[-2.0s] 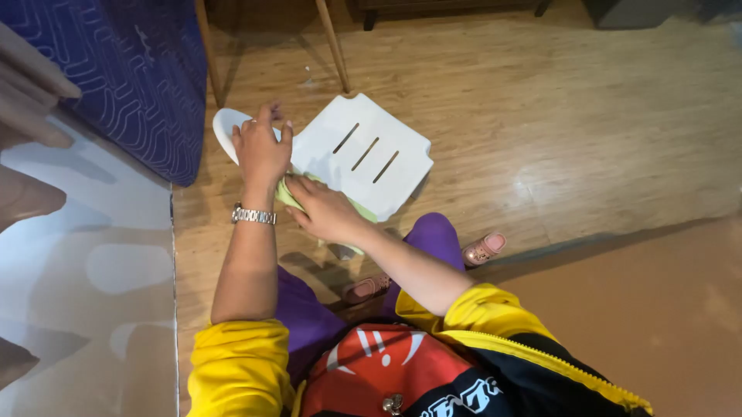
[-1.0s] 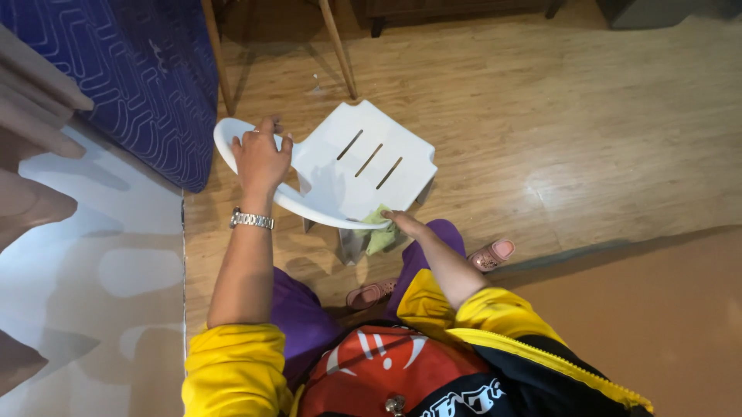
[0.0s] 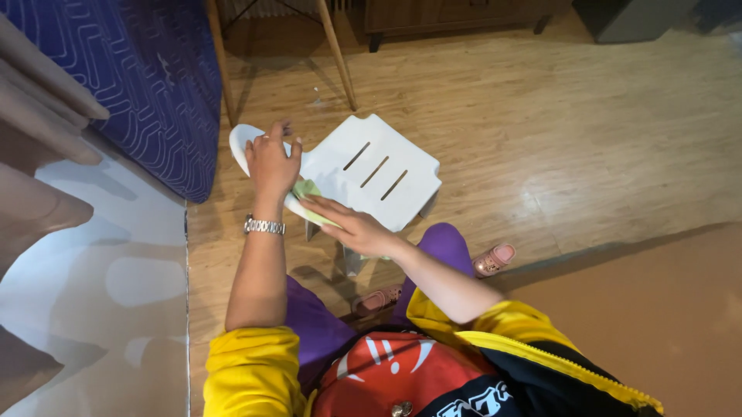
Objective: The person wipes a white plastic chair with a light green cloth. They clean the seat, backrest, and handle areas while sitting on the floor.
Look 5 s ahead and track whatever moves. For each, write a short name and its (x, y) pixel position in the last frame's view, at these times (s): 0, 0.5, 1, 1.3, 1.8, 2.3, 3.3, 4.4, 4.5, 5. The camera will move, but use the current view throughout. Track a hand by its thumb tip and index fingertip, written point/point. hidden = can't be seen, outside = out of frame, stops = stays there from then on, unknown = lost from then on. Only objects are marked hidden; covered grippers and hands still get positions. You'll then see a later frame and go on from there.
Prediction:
light green cloth: (308, 195) (379, 236) (370, 236) (337, 215) (351, 223) (379, 232) (351, 228) (321, 200) (325, 204) (304, 199)
right hand: (321, 224)/(299, 200) (377, 220)/(373, 228) (375, 218)/(369, 226) (343, 212)/(334, 216) (359, 224)/(349, 219) (377, 218)/(383, 225) (357, 226)/(341, 223) (339, 215)/(321, 208) (326, 205)/(308, 197) (310, 221)/(300, 192)

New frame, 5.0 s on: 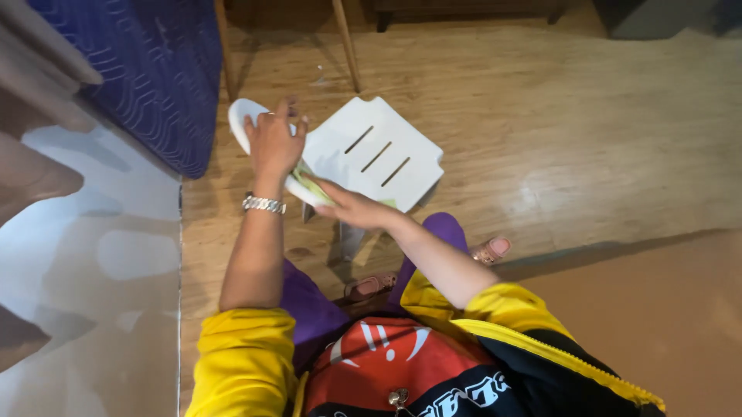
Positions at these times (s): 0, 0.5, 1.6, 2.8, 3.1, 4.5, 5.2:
light green cloth: (311, 185) (376, 221) (301, 178) (369, 218) (361, 197) (361, 179) (371, 90)
white plastic chair: (344, 161) (347, 156) (346, 158) (347, 159) (351, 160) (337, 148) (337, 148)
left hand: (306, 122)/(293, 104) (300, 121)/(293, 101) (301, 118)/(292, 99) (303, 121)/(296, 98) (305, 120)/(298, 98) (314, 138)/(329, 128) (263, 99)/(276, 86)
right hand: (315, 209)/(306, 178) (377, 203)/(374, 206) (296, 191)/(292, 171) (382, 210)/(376, 210) (376, 190)/(368, 188) (398, 156)/(393, 143) (497, 23)/(494, 5)

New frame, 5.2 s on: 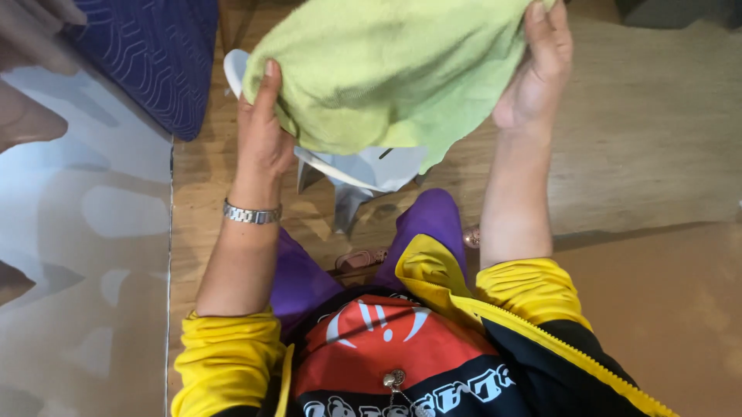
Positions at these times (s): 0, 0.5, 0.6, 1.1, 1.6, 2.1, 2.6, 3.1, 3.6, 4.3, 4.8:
light green cloth: (388, 72) (364, 219) (326, 228) (339, 205) (334, 222) (346, 237) (349, 131) (356, 178) (349, 220) (330, 192) (340, 171)
left hand: (271, 72)/(285, 59) (237, 232)/(257, 218) (233, 209)/(240, 204) (293, 214)/(296, 212) (314, 210)/(325, 204) (351, 232)/(331, 182) (283, 132)/(299, 97) (316, 168)/(323, 164) (339, 226)/(338, 209) (295, 181)/(305, 172) (354, 164)/(348, 156)
right hand: (531, 11)/outside (471, 167)/(482, 148) (443, 170)/(446, 157) (370, 186)/(373, 174) (325, 228)/(334, 203) (349, 221)/(343, 211) (423, 111)/(427, 96) (394, 87)/(399, 68) (377, 183)/(356, 146) (358, 194)/(361, 187) (359, 164)/(358, 177)

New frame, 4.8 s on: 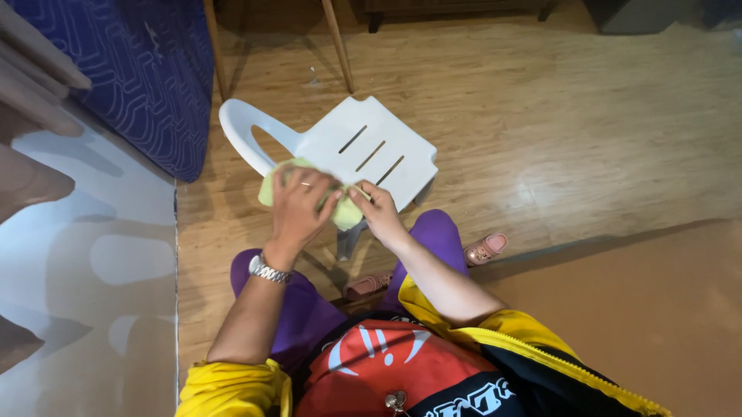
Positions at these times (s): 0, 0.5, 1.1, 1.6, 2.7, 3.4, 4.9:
light green cloth: (330, 199) (319, 263) (290, 187) (250, 172) (369, 193) (376, 180) (382, 152)
white plastic chair: (339, 159) (339, 159) (338, 157) (327, 159) (349, 157) (331, 161) (307, 170)
left hand: (343, 191)/(337, 184) (299, 239)/(290, 232) (309, 183)/(302, 184) (234, 147)/(247, 160) (362, 189)/(347, 182) (370, 185)/(373, 162) (373, 131)/(346, 103)
right hand: (348, 190)/(349, 203) (313, 207)/(314, 205) (338, 218)/(338, 198) (322, 214)/(311, 202) (445, 155)/(445, 139) (399, 148)/(427, 117) (387, 94)/(386, 95)

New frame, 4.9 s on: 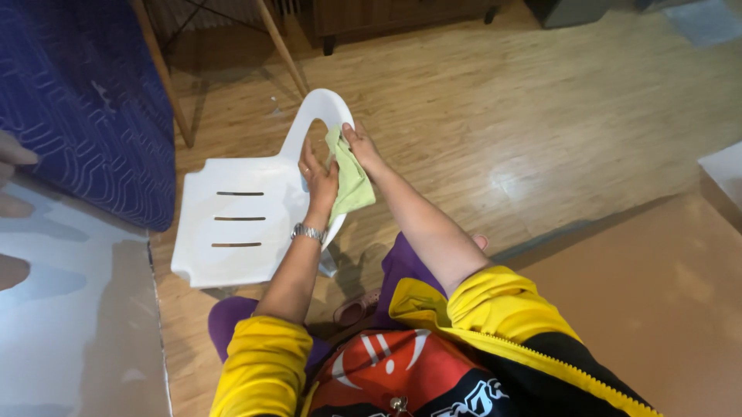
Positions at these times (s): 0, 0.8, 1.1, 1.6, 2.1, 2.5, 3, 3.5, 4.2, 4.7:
light green cloth: (349, 177) (336, 222) (344, 162) (337, 165) (330, 232) (328, 233) (345, 173) (351, 185) (349, 168) (340, 211)
left hand: (337, 157)/(307, 134) (337, 231)/(332, 206) (336, 152)/(339, 128) (348, 165)/(339, 130) (330, 248)/(322, 224) (314, 242)/(326, 246) (332, 172)/(335, 156) (358, 212)/(347, 165) (355, 191)/(334, 152) (332, 235)/(332, 198)
right hand: (344, 122)/(345, 121) (342, 129)/(349, 126) (348, 114)/(340, 126) (339, 114)/(343, 123) (331, 122)/(343, 111) (332, 122)/(343, 110) (335, 110)/(344, 107) (337, 111)/(343, 107) (334, 108)/(339, 106) (335, 106)/(340, 99)

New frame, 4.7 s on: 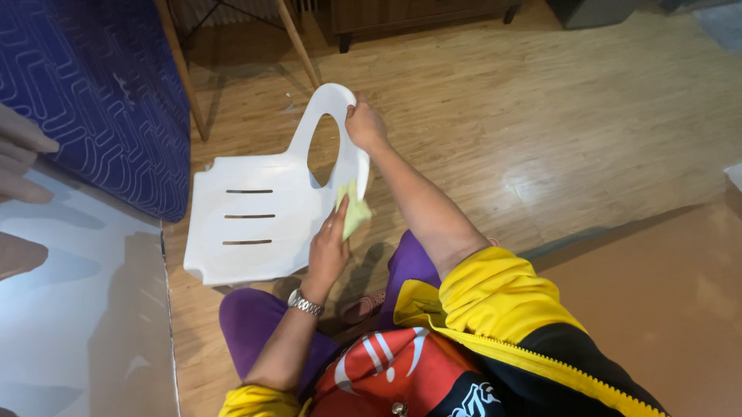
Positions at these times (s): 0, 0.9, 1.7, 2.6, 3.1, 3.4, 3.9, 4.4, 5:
light green cloth: (352, 210) (362, 183) (358, 188) (357, 199) (367, 178) (364, 168) (336, 233) (358, 198) (372, 170)
left hand: (344, 234)/(345, 197) (355, 167)/(350, 156) (362, 210)/(351, 170) (360, 219)/(349, 180) (376, 180)/(352, 134) (367, 192)/(352, 143) (332, 245)/(333, 221) (363, 212)/(351, 176) (385, 167)/(349, 118)

